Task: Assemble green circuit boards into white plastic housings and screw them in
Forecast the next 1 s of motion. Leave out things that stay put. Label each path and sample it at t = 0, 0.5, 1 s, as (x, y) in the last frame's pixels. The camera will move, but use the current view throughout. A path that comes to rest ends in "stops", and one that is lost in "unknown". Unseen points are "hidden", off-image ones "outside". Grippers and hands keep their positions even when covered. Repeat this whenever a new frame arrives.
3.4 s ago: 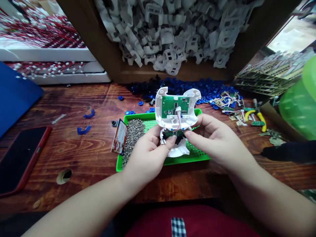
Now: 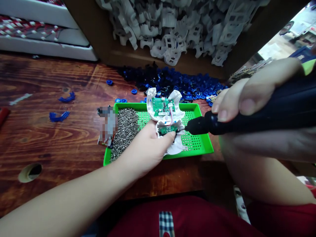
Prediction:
white plastic housing with green circuit boards: (167, 120) (166, 121) (159, 119)

